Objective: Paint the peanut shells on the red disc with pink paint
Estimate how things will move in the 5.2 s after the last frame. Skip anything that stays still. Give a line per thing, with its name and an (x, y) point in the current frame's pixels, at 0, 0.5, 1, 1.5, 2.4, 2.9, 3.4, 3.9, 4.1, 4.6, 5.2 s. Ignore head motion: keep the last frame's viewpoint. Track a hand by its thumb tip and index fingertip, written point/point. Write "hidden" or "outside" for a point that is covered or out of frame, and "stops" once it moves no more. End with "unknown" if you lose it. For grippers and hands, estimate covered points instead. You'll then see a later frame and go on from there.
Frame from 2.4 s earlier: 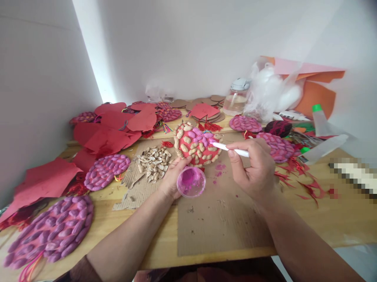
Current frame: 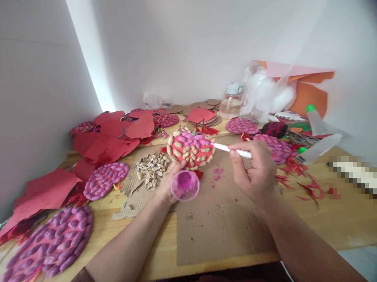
red disc with partly painted peanut shells: hidden (192, 151) (193, 152) (195, 152) (194, 153) (190, 150) (192, 151) (184, 145) stops
small plastic cup of pink paint: hidden (188, 186) (190, 187) (192, 187) (191, 185) (188, 182) (187, 183) (189, 176) stops
white paint brush with pink tip: (232, 150) (232, 151) (232, 152) (230, 152) (230, 152) (232, 152) (228, 151) (209, 174) (200, 180) (197, 183) (203, 178)
right hand: (232, 152)/(232, 151) (233, 153)/(232, 153) (232, 154)/(231, 153) (231, 154)/(228, 152) (232, 154)/(229, 152) (232, 154)/(230, 152) (229, 153)/(227, 151) (211, 175)/(210, 173) (201, 180)/(198, 180) (197, 182)/(193, 183) (205, 179)/(201, 178)

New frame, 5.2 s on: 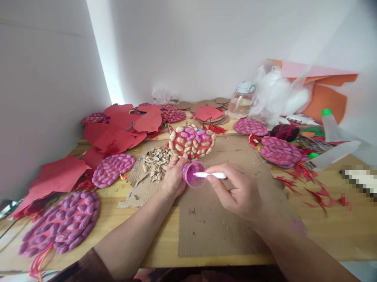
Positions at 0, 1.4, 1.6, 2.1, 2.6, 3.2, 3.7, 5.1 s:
red disc with partly painted peanut shells: (192, 142) (197, 145) (197, 146) (199, 146) (198, 146) (199, 147) (199, 147) (202, 150)
small plastic cup of pink paint: (194, 174) (192, 179) (191, 180) (189, 180) (188, 179) (190, 180) (193, 181) (194, 183)
white paint brush with pink tip: (210, 175) (238, 149) (238, 149) (238, 149) (238, 149) (238, 150) (240, 149) (230, 152)
left hand: (191, 153)/(183, 158) (193, 156)/(186, 156) (192, 157)/(185, 155) (193, 158)/(188, 157) (193, 157)/(189, 157) (194, 158)/(189, 156) stops
right hand: (211, 176)/(208, 175) (239, 151)/(237, 149) (239, 151)/(239, 148) (240, 150)/(238, 148) (240, 151)/(239, 148) (239, 152)/(237, 149) (240, 152)/(238, 149) (231, 153)/(230, 152)

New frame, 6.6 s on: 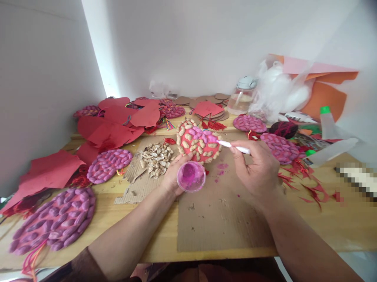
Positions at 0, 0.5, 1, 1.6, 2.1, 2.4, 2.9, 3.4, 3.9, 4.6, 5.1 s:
red disc with partly painted peanut shells: (199, 145) (200, 145) (200, 146) (200, 145) (199, 145) (201, 146) (213, 162) stops
small plastic cup of pink paint: (191, 176) (192, 177) (192, 178) (192, 177) (191, 177) (192, 177) (189, 182) (181, 193) (168, 186) (174, 181) (191, 174)
white paint brush with pink tip: (233, 146) (231, 147) (234, 145) (235, 145) (235, 145) (241, 141) (240, 137) (245, 140) (226, 156) (221, 165) (231, 172)
left hand: (194, 154)/(188, 156) (195, 154)/(189, 156) (195, 155)/(188, 156) (195, 155)/(189, 155) (193, 155)/(187, 156) (194, 156)/(189, 157) (198, 164)/(201, 163) (189, 172)/(194, 166) (167, 174)/(166, 171) (172, 168)/(169, 166) (175, 161)/(181, 162)
right hand: (233, 148)/(231, 147) (233, 148)/(230, 146) (234, 147)/(232, 145) (237, 146)/(235, 145) (238, 146)/(235, 145) (244, 139)/(243, 139) (248, 134)/(246, 138) (247, 135)/(244, 141) (228, 153)/(227, 153) (228, 167)/(228, 169) unknown

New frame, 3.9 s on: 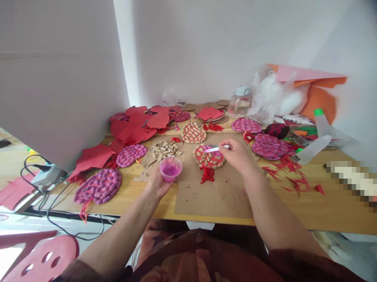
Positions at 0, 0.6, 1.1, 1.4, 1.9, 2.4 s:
small plastic cup of pink paint: (171, 169) (175, 166) (188, 162) (194, 162) (192, 164) (191, 166)
white paint brush with pink tip: (216, 149) (214, 157) (219, 161) (223, 163) (223, 163) (209, 157)
left hand: (171, 161)/(170, 158) (175, 157)/(173, 156) (178, 153)/(182, 153) (187, 153)/(186, 154) (184, 155)/(181, 152) (159, 151)/(161, 152)
right hand: (220, 147)/(219, 148) (221, 160)/(221, 162) unknown

